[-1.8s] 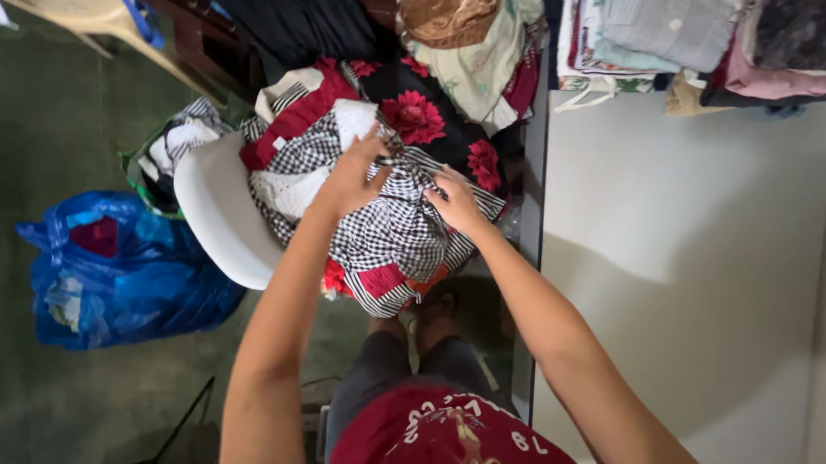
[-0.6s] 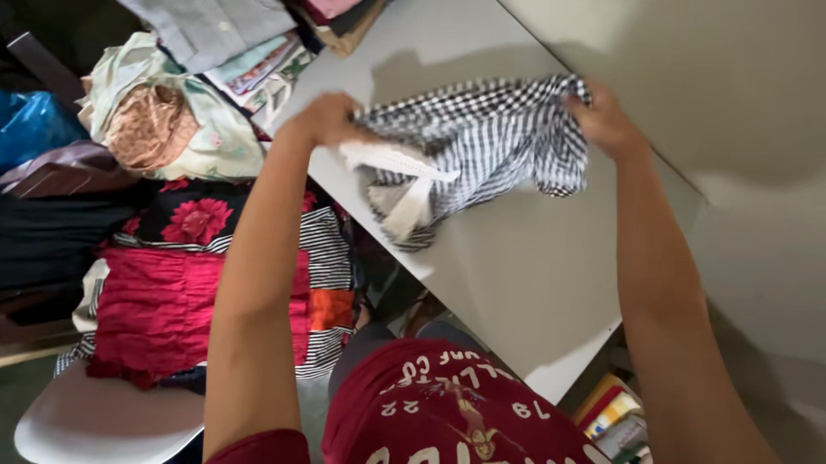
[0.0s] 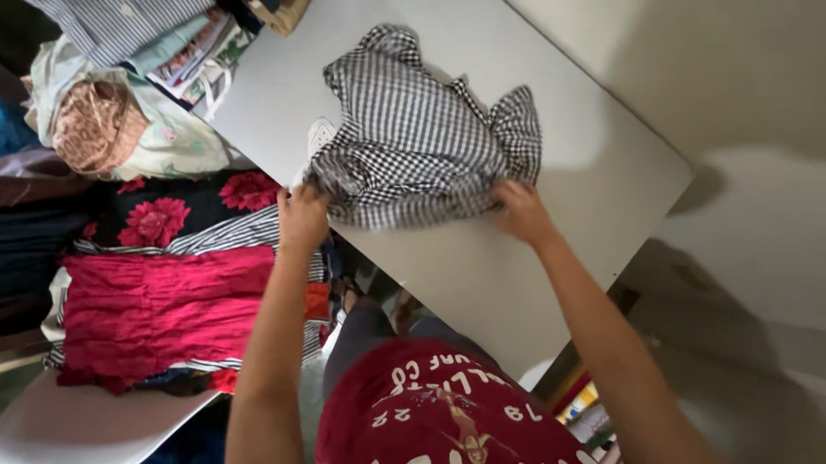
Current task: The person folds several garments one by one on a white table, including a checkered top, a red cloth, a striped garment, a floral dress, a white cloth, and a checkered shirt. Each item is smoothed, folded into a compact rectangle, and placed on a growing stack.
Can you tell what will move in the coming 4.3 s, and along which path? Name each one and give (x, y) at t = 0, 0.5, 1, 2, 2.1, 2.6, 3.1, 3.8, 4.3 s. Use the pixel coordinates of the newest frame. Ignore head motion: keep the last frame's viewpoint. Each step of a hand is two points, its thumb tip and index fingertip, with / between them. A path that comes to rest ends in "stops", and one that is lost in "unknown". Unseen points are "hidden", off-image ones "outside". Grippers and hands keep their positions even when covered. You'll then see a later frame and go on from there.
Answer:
black-and-white checkered top with lace collar: (419, 142) (414, 138) (418, 137) (417, 157) (420, 158) (450, 145) (444, 133) (416, 145) (416, 144)
left hand: (322, 203)/(327, 194) (386, 200)/(370, 185) (420, 197)/(410, 193) (343, 179)/(324, 136) (387, 150)/(373, 109) (420, 86)/(403, 52) (369, 210)/(357, 182) (315, 252)/(329, 234) (321, 173)/(310, 175)
right hand: (496, 212)/(495, 192) (485, 187)/(510, 158) (511, 191)/(513, 190) (511, 135)/(530, 141) (511, 135)/(526, 146) (588, 109)/(605, 108) (519, 185)/(544, 161) (521, 232)/(514, 220) (523, 162)/(525, 168)

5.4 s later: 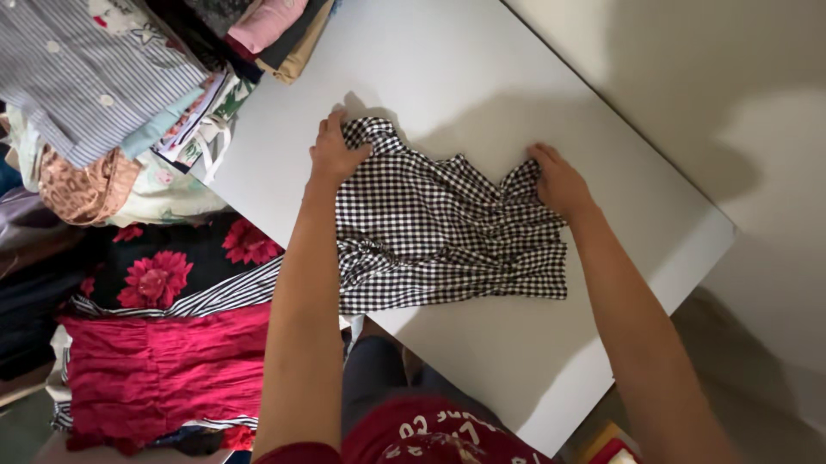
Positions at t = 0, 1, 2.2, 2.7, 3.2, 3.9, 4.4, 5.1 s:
black-and-white checkered top with lace collar: (439, 226) (423, 218) (435, 223) (409, 214) (449, 234) (400, 243) (396, 204) (402, 233)
left hand: (368, 149)/(344, 115) (375, 227)/(368, 201) (379, 227)/(365, 200) (462, 247)/(449, 213) (396, 244)/(401, 230) (355, 252)/(336, 238) (332, 188)/(394, 204) (340, 232)/(320, 219)
right hand: (545, 176)/(532, 148) (475, 211)/(473, 192) (483, 232)/(505, 200) (506, 226)/(537, 235) (537, 221)/(565, 194) (454, 244)/(477, 230) (434, 252)/(432, 225) (447, 256)/(442, 244)

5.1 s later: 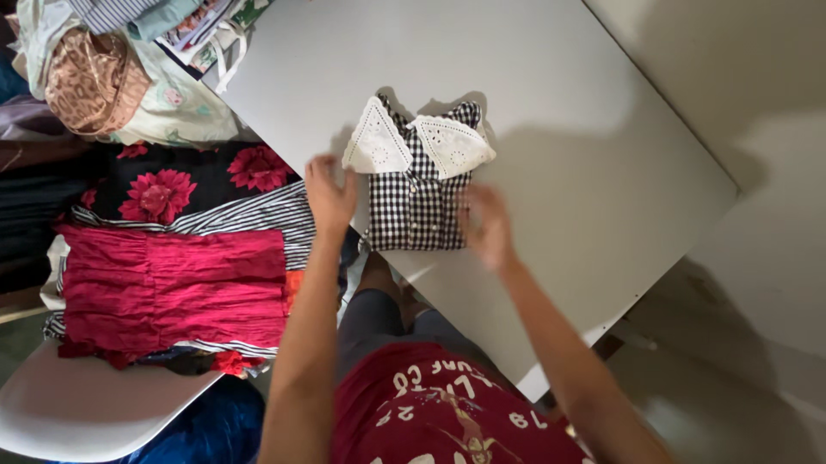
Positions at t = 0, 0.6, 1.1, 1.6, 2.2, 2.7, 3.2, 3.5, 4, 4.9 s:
black-and-white checkered top with lace collar: (419, 180) (425, 173) (425, 175) (419, 175) (419, 169) (395, 110) outside outside outside outside
left hand: (354, 176)/(334, 161) (376, 155)/(366, 144) (366, 160)/(343, 118) (313, 227)/(340, 221) (396, 180)/(364, 168) (369, 123)/(375, 118) outside outside outside (191, 235)/(183, 225)
right hand: (463, 209)/(460, 195) (481, 151)/(483, 139) (472, 193)/(478, 172) (510, 226)/(496, 218) (438, 188)/(460, 177) (424, 119)/(426, 112) outside outside outside (259, 173)/(255, 169)

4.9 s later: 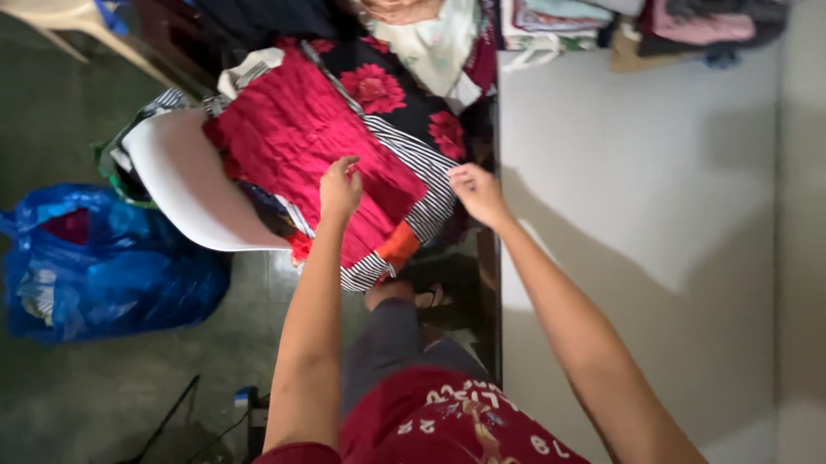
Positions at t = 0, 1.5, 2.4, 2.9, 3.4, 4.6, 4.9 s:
red sleeveless romper: (310, 152) (602, 230) (603, 270) (606, 260) (601, 213) (603, 237) (608, 245)
left hand: (357, 170)/(357, 156) (509, 154)/(508, 141) (480, 253)/(495, 246) (523, 202)/(517, 192) (524, 149)/(526, 124) (524, 168)/(533, 162) (588, 234)/(615, 211)
right hand: (453, 180)/(451, 173) (668, 274)/(679, 262) (593, 383)/(607, 376) (643, 352)/(642, 359) (650, 296)/(655, 297) (662, 333)/(679, 320) (604, 265)/(640, 253)

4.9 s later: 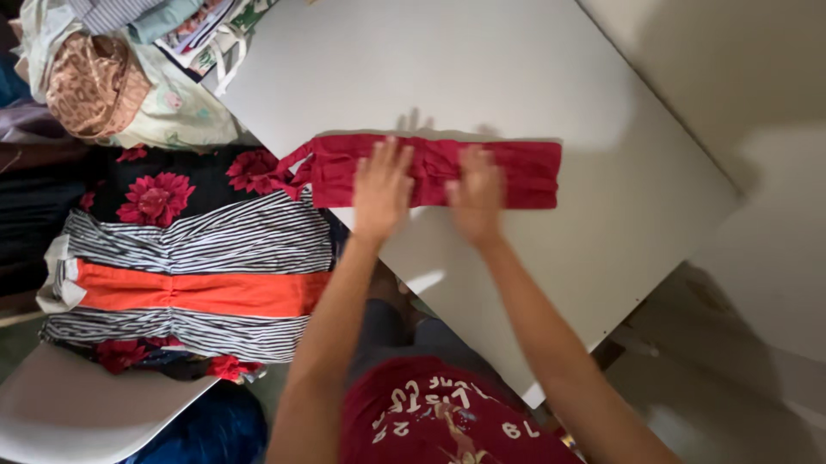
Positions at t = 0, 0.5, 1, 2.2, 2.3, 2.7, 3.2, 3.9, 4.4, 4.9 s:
red sleeveless romper: (432, 173) (454, 171) (445, 174) (364, 184) (358, 185) (353, 185) (265, 186) outside outside outside
left hand: (408, 180)/(405, 147) (438, 189)/(427, 152) (489, 209)/(480, 169) (344, 181)/(345, 172) (326, 189)/(321, 175) (338, 184)/(354, 180) (298, 188)/(307, 169) outside outside (122, 39)/(107, 23)
right hand: (453, 186)/(464, 153) (549, 189)/(578, 179) (524, 154)/(547, 157) (392, 202)/(395, 167) (406, 200)/(412, 168) (408, 185)/(421, 172) (332, 252)/(318, 226) outside outside (226, 18)/(234, 2)

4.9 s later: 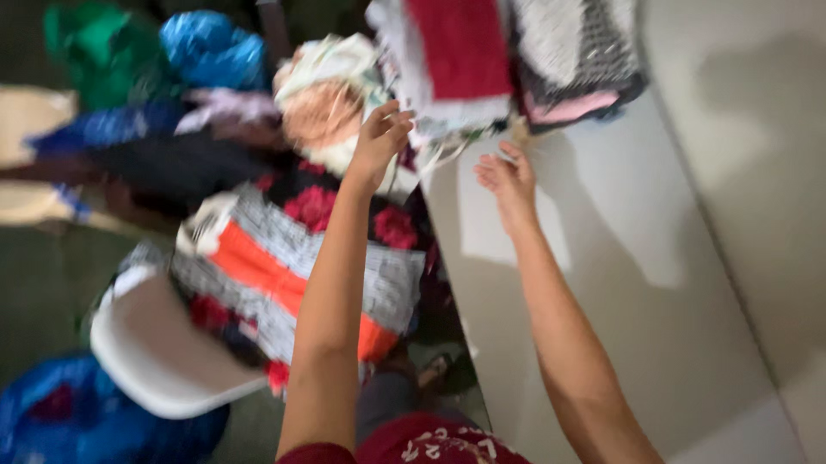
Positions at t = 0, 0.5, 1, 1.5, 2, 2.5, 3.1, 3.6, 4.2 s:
striped dress with orange panel: (277, 284) (277, 284) (277, 284) (317, 283) (421, 262) (643, 200) (548, 240) (545, 234) (543, 247)
left hand: (405, 126)/(398, 106) (334, 239)/(340, 224) (334, 243)/(342, 210) (279, 232)/(278, 239) (302, 249)/(304, 230) (472, 152)/(489, 141) (424, 255)/(432, 250) (420, 206)/(417, 203) (443, 179)/(430, 180)
right hand: (491, 159)/(497, 147) (399, 244)/(397, 234) (372, 242)/(370, 218) (378, 253)/(382, 243) (566, 296)/(566, 288) outside (607, 369)/(615, 356) (658, 362)/(656, 362) (666, 334)/(669, 344)

